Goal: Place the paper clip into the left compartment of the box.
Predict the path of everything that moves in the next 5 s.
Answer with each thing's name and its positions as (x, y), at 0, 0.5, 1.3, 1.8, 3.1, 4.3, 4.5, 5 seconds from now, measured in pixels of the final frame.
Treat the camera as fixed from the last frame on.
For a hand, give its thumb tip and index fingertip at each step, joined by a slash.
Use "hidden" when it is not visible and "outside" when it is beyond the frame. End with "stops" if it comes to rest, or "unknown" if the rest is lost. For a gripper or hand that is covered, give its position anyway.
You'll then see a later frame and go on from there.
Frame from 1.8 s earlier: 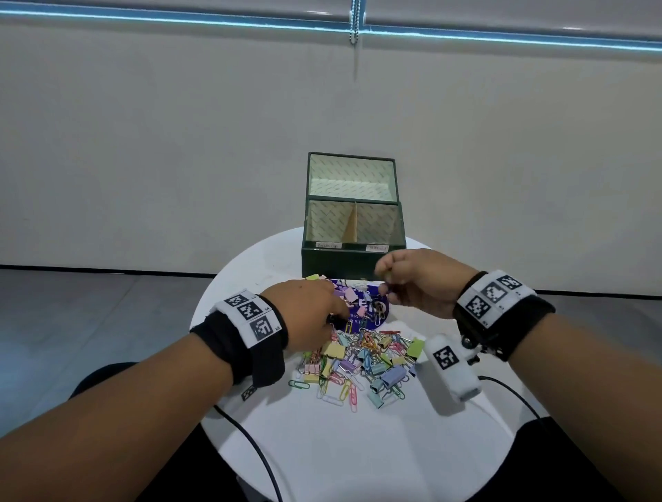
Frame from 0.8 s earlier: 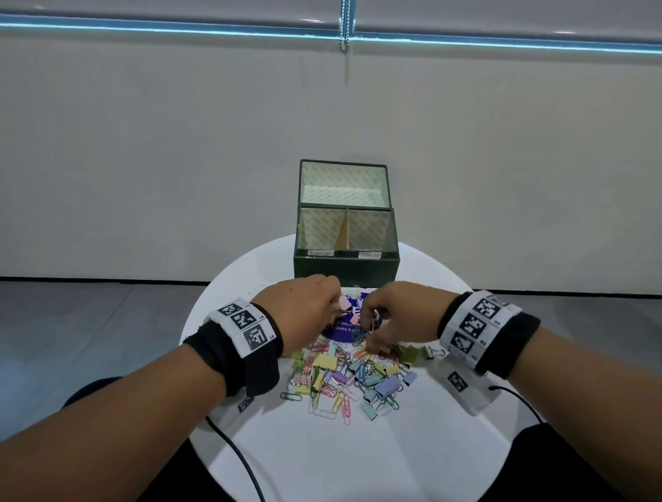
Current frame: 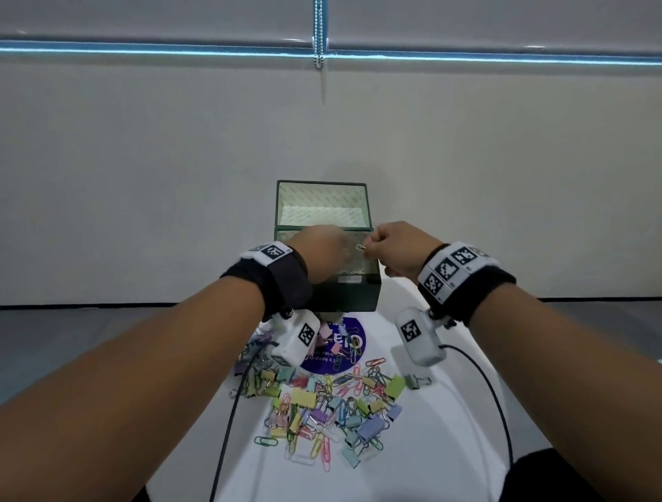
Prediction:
left hand: (348, 251)/(347, 241) (279, 317)/(286, 317) (247, 325)/(267, 321) (216, 347)/(224, 337) (239, 359)/(252, 346) (341, 242)/(341, 244) (319, 282)/(324, 283) (281, 364)/(286, 364)
right hand: (368, 253)/(369, 255) (353, 280)/(344, 283) (356, 350)/(350, 347) (364, 339)/(366, 349) (362, 335)/(369, 342) (371, 345)/(377, 350) (356, 277)/(363, 288) (341, 291)/(331, 299)

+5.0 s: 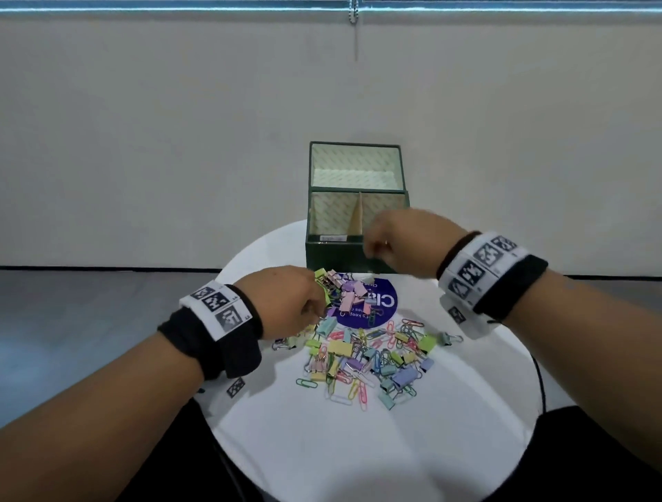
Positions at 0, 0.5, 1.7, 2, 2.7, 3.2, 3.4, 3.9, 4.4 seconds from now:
pink paper clip: hidden hidden hidden hidden hidden (351, 279) (369, 221) hidden hidden
left hand: (320, 315)/(323, 316) (316, 335)/(313, 337) (347, 333)/(350, 326) (342, 315)/(338, 315) (338, 321)/(336, 322) (351, 283)/(344, 281) (369, 227)/(360, 226) (350, 261)/(348, 265) (314, 344)/(329, 334)
right hand: (378, 248)/(367, 256) (388, 326)/(373, 324) (395, 315)/(402, 318) (397, 325)/(406, 324) (398, 330)/(397, 329) (392, 207)/(395, 216) (394, 200)/(379, 189) (427, 292)/(415, 285) (414, 302)/(414, 300)

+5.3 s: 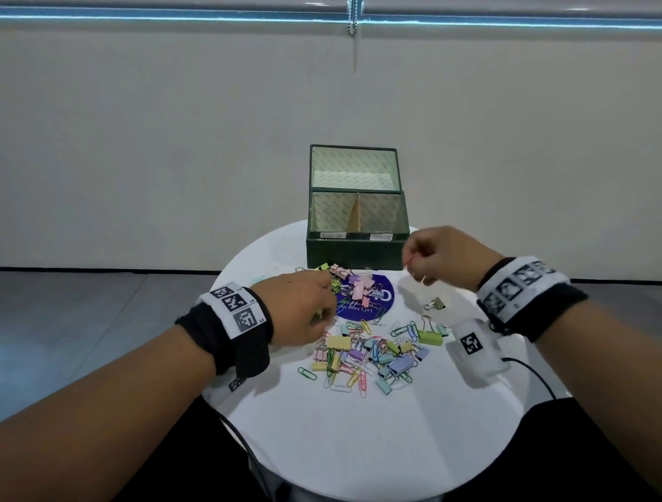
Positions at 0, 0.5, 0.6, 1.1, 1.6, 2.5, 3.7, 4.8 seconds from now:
blue paper clip: (398, 331) (398, 331) (398, 331) (403, 296) (408, 258) (398, 196) hidden hidden
left hand: (329, 322)/(331, 323) (329, 327)/(333, 322) (329, 332)/(336, 323) (329, 323)/(329, 328) (330, 324)/(333, 320) (333, 309)/(346, 313) (312, 357)/(319, 344) (331, 321)/(353, 311)
right hand: (410, 264)/(408, 267) (405, 293)/(406, 299) (414, 323)/(395, 323) (404, 322)/(402, 325) (411, 266)/(422, 272) (395, 202)/(408, 206) (419, 329)/(413, 330) (394, 319)/(391, 319)

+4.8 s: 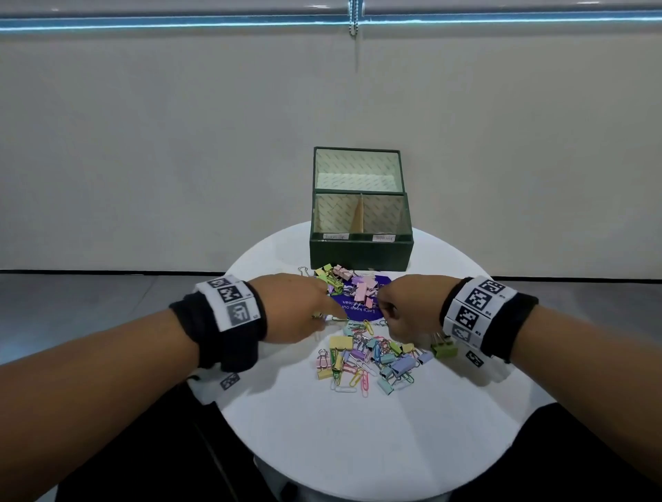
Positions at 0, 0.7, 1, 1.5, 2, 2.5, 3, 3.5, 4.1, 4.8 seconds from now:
left hand: (331, 323)/(353, 313) (329, 267)/(315, 280) (335, 290)/(334, 305) (352, 332)/(345, 325) (361, 320)/(353, 320) (364, 229)/(358, 235) (378, 212)/(388, 199) (376, 332)/(388, 330) (355, 299)/(354, 295) (381, 326)/(384, 331)
right hand: (395, 321)/(392, 321) (396, 246)/(390, 249) (369, 330)/(349, 320) (376, 305)/(385, 311) (407, 214)/(395, 215) (412, 245)/(410, 248) (419, 311)/(409, 309) (407, 334)/(398, 334) (419, 314)/(418, 314) (402, 350)/(396, 346)

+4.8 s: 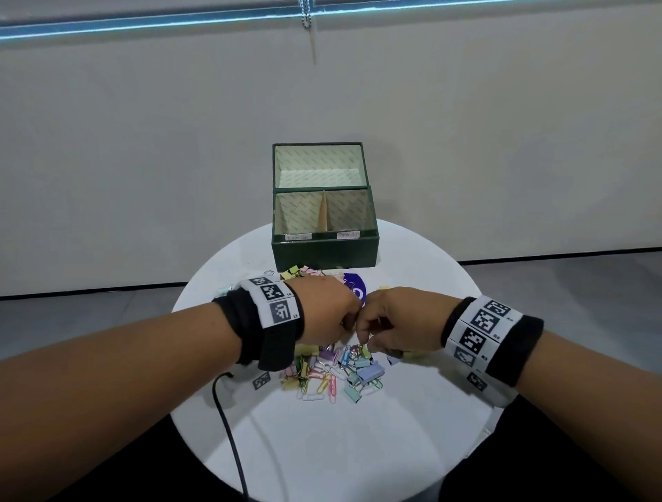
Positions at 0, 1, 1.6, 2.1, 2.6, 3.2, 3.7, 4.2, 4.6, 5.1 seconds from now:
yellow paper clip: hidden hidden hidden (311, 369) (311, 369) (311, 369) (309, 385) (322, 254) hidden hidden
left hand: (347, 325)/(351, 329) (313, 382)/(343, 341) (323, 389)/(328, 389) (322, 333)/(317, 337) (340, 194)/(337, 203) (308, 307)/(315, 305) (306, 377)/(301, 380) (320, 256)/(314, 264) (326, 214)/(336, 207) (295, 406)/(274, 394)
right hand: (369, 348)/(363, 344) (377, 315)/(366, 323) (367, 317)/(376, 326) (354, 343)/(346, 315) (364, 362)/(374, 341) (370, 359)/(384, 342) (378, 354)/(386, 353) (359, 248)/(366, 251) (356, 199)/(351, 199) (355, 337)/(347, 329)

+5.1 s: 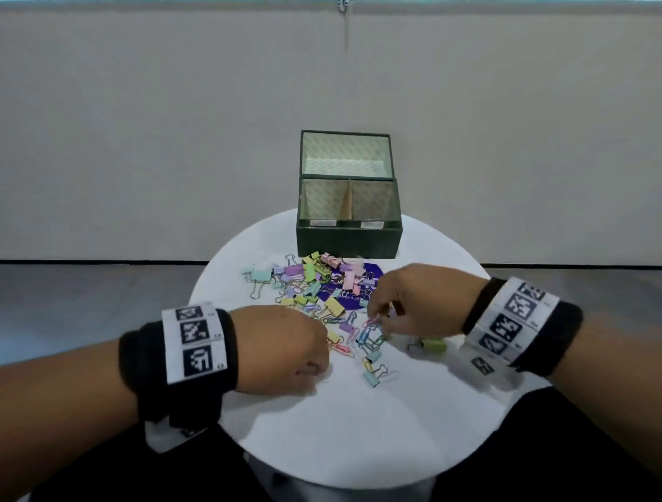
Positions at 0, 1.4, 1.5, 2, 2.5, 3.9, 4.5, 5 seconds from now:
green divided box: (349, 200) (349, 200) (349, 200) (349, 200) (349, 200) (349, 200) (349, 200) (344, 179)
left hand: (317, 387)/(296, 374) (305, 274)/(283, 293) (314, 265)/(288, 290) (326, 319)/(314, 320) (305, 297)/(291, 309) (310, 322)/(309, 323) (365, 203)/(363, 213) (363, 212)/(359, 216)
right hand: (378, 327)/(368, 318) (361, 321)/(373, 331) (356, 344)/(366, 335) (359, 351)/(368, 332) (360, 279)/(361, 272) (352, 282)/(354, 284) (397, 187)/(377, 178) (373, 193)/(375, 155)

